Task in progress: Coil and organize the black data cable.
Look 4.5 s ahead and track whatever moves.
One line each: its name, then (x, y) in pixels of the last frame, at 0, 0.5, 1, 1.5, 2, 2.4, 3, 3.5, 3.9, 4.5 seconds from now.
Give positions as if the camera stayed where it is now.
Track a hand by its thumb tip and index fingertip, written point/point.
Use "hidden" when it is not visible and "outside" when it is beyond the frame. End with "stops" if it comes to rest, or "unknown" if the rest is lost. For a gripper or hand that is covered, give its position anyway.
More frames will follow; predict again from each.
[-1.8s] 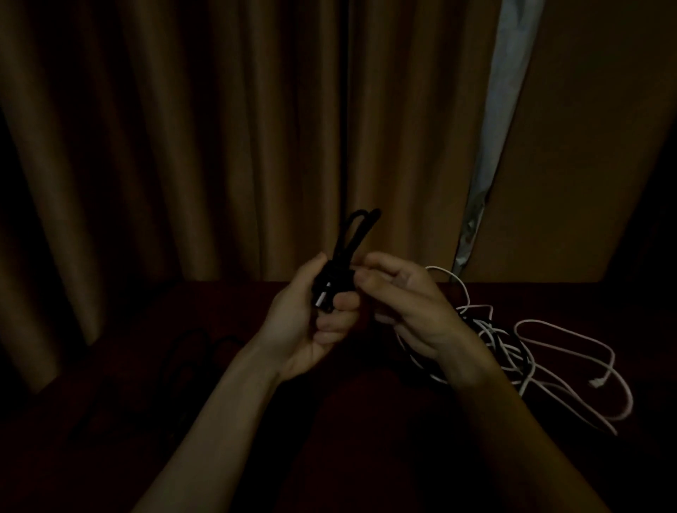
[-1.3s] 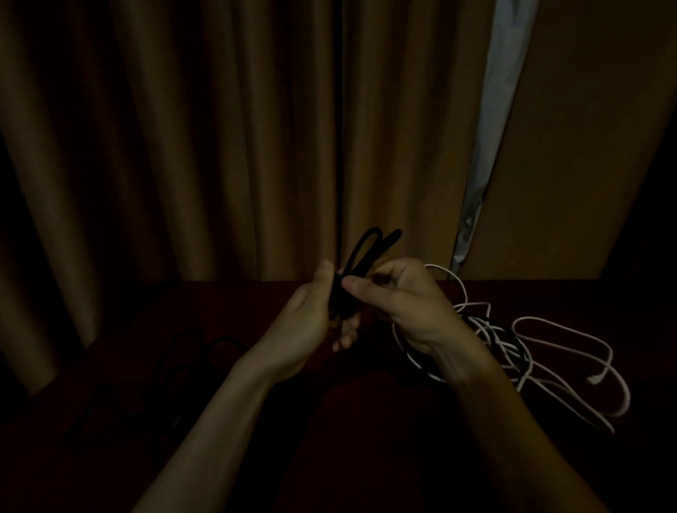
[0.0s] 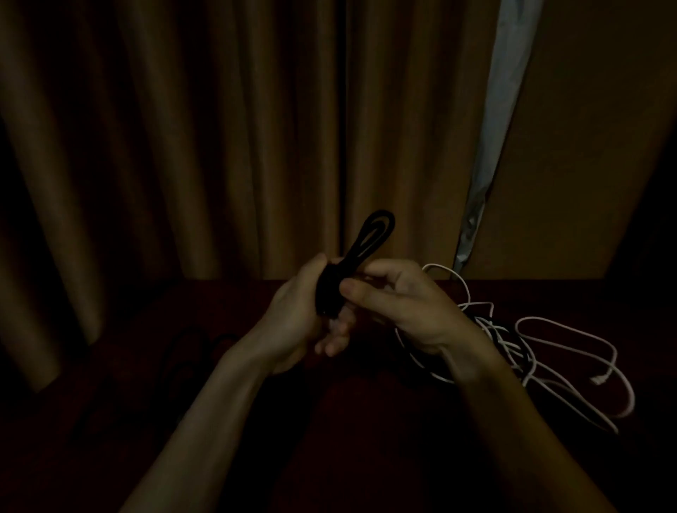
black data cable: (341, 273) (357, 262) (342, 265) (357, 255) (339, 258) (339, 268) (355, 255) (343, 265) (355, 259) (374, 267)
left hand: (325, 249)/(367, 282) (358, 287)/(367, 262) (327, 256)/(360, 275) (329, 250)/(345, 246) (328, 255)/(344, 265) (332, 249)/(360, 282) (359, 275)/(357, 257) (351, 274)/(345, 280) (341, 248)/(376, 271) (382, 300)/(382, 275)
right hand: (341, 285)/(325, 274) (351, 264)/(353, 278) (350, 260)/(349, 269) (355, 255)/(349, 273) (356, 255)/(347, 284) (347, 280)/(345, 291) (359, 243)/(358, 278) (345, 247)/(346, 292) (368, 238)/(351, 265) (360, 252)/(384, 290)

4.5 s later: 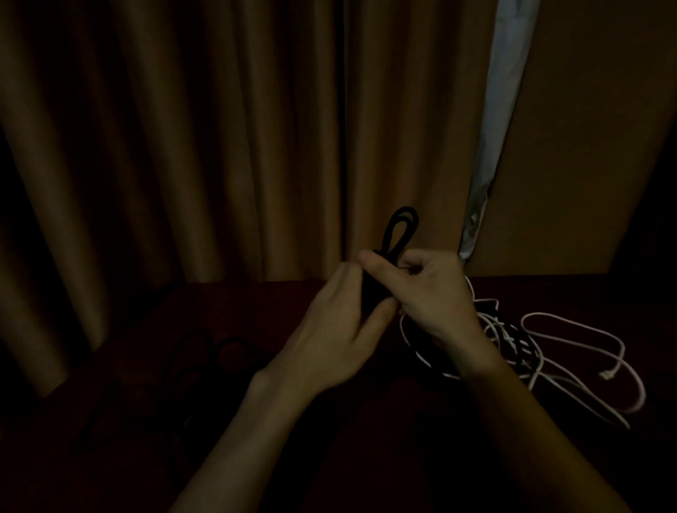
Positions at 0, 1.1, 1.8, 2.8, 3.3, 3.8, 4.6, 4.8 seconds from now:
black data cable: (379, 267) (337, 270) (364, 304) (319, 269) (331, 274) (347, 287) (348, 274) (346, 266)
left hand: (388, 300)/(387, 274) (324, 246)/(351, 269) (376, 316)/(363, 296) (309, 253)/(311, 256) (322, 257)/(329, 275) (340, 255)/(380, 284) (358, 285)/(351, 265) (327, 254)/(351, 272)
right hand: (365, 251)/(390, 290) (384, 275)/(367, 274) (424, 233)/(401, 224) (344, 288)/(363, 314) (348, 292)/(337, 293) (353, 296)/(351, 302) (351, 258)/(353, 290) (366, 260)/(358, 283)

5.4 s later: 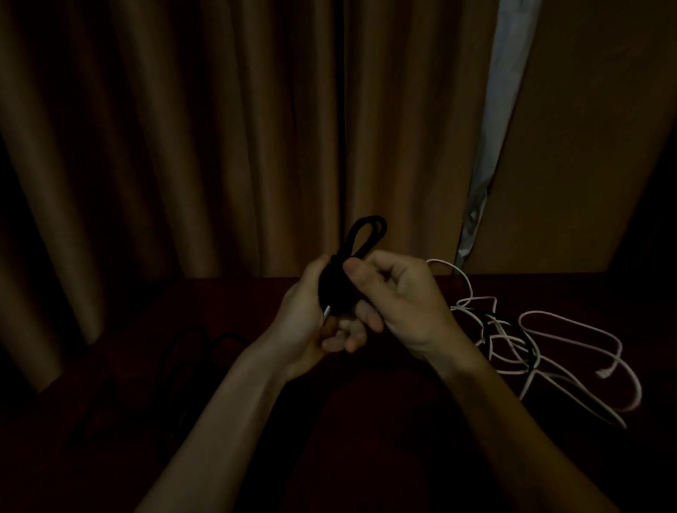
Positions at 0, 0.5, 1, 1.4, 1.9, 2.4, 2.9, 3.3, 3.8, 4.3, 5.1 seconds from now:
black data cable: (341, 271) (356, 273) (338, 263) (337, 277) (353, 271) (349, 273) (344, 269) (346, 266) (364, 274) (340, 272) (374, 268)
left hand: (328, 250)/(378, 285) (366, 290)/(374, 256) (339, 266)/(346, 269) (332, 253)/(360, 268) (336, 265)/(347, 262) (357, 289)/(350, 264) (338, 253)/(366, 268) (322, 244)/(380, 286) (385, 305)/(380, 257) (324, 261)/(353, 281) (375, 313)/(381, 266)
right hand: (349, 262)/(355, 290) (362, 251)/(373, 284) (353, 264)/(356, 295) (351, 265)/(339, 289) (350, 260)/(366, 297) (355, 255)/(342, 291) (352, 250)/(337, 261) (345, 262)/(351, 290) (354, 253)/(381, 300) (349, 267)/(361, 293) (353, 260)/(381, 305)

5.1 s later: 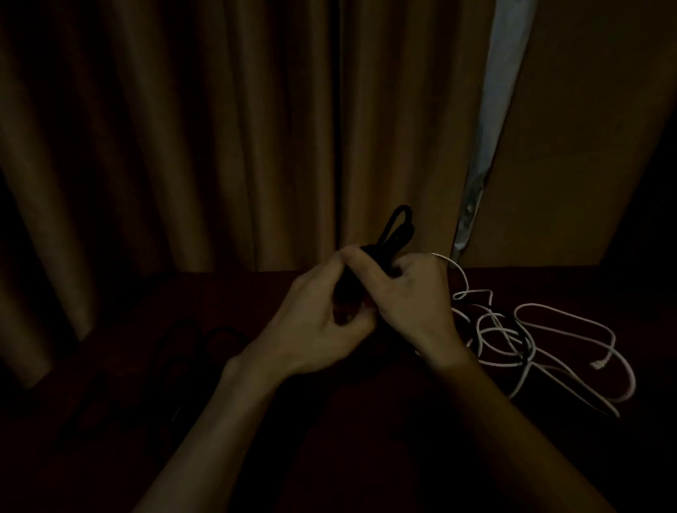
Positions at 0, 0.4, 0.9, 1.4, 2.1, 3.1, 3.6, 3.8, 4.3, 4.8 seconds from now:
black data cable: (370, 259) (348, 262) (353, 264) (345, 268) (356, 266) (339, 261) (348, 278) (350, 277) (356, 264) (332, 265)
left hand: (372, 305)/(377, 258) (354, 277)/(354, 257) (350, 265)/(386, 282) (365, 285)/(358, 235) (347, 249)/(381, 266) (351, 265)/(352, 266) (354, 254)/(387, 266) (344, 251)/(376, 278) (374, 298)/(359, 233) (343, 276)/(328, 266)
right hand: (350, 251)/(378, 296) (346, 264)/(374, 304) (362, 266)/(352, 266) (349, 260)/(362, 289) (368, 270)/(351, 253) (358, 251)/(356, 275) (366, 276)/(341, 262) (362, 276)/(354, 273) (363, 267)/(364, 265) (352, 254)/(343, 283)

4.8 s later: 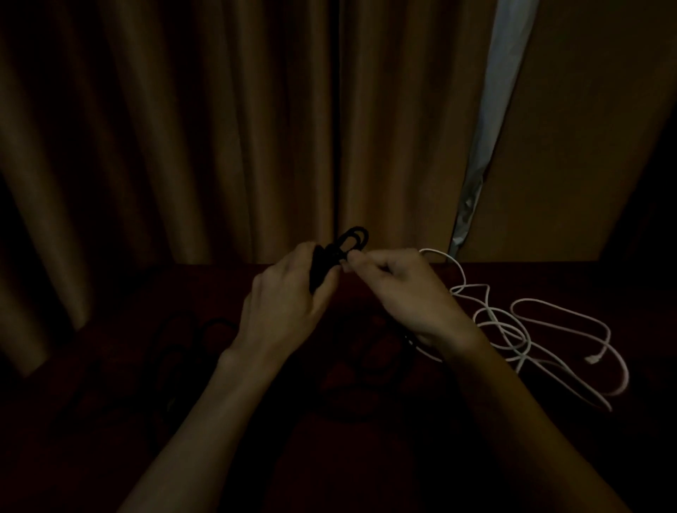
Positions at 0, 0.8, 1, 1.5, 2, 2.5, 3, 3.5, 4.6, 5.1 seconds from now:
black data cable: (328, 257) (335, 269) (341, 266) (356, 271) (349, 266) (341, 285) (353, 313) (331, 276) (352, 266) (354, 262)
left hand: (339, 268)/(324, 258) (338, 242)/(375, 276) (337, 247)/(361, 259) (373, 285)/(364, 266) (343, 249)/(348, 274) (353, 270)/(341, 289) (358, 325)/(349, 324) (329, 263)/(340, 281) (344, 259)/(340, 243) (358, 287)/(354, 246)
right hand: (349, 245)/(339, 275) (344, 266)/(335, 277) (347, 255)/(341, 269) (349, 251)/(376, 293) (365, 263)/(346, 246) (371, 291)/(364, 333) (372, 306)/(368, 312) (343, 271)/(325, 258) (350, 282)/(345, 269) (344, 270)/(340, 274)

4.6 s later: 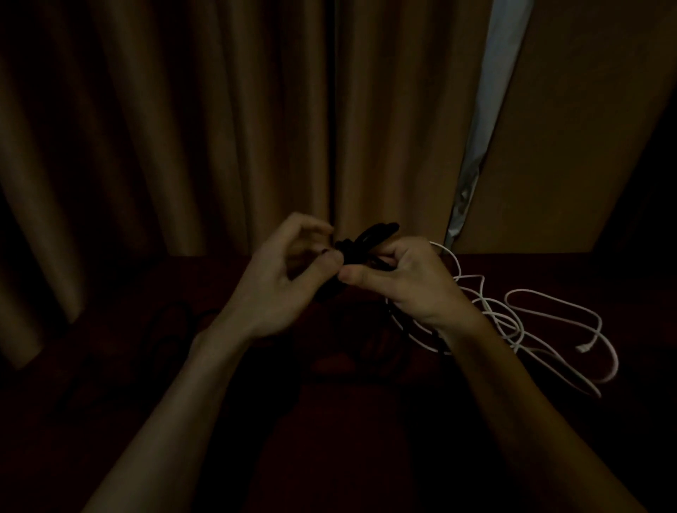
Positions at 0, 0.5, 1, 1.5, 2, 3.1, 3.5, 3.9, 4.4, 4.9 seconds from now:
black data cable: (347, 255) (349, 251) (354, 255) (355, 283) (346, 258) (354, 266) (343, 272) (350, 255) (343, 245) (345, 243)
left hand: (339, 248)/(335, 232) (353, 277)/(349, 236) (362, 262)/(363, 266) (359, 276)/(363, 307) (364, 277)/(351, 229) (350, 264)/(359, 275) (345, 239)/(368, 272) (373, 281)/(361, 220) (349, 249)/(346, 226) (336, 227)/(355, 243)
right hand: (345, 271)/(340, 259) (339, 259)/(335, 264) (370, 268)/(348, 233) (361, 301)/(336, 249) (352, 261)/(346, 245) (356, 290)/(341, 244) (350, 269)/(346, 256) (359, 254)/(361, 248) (367, 228)/(361, 259) (370, 235)/(339, 221)

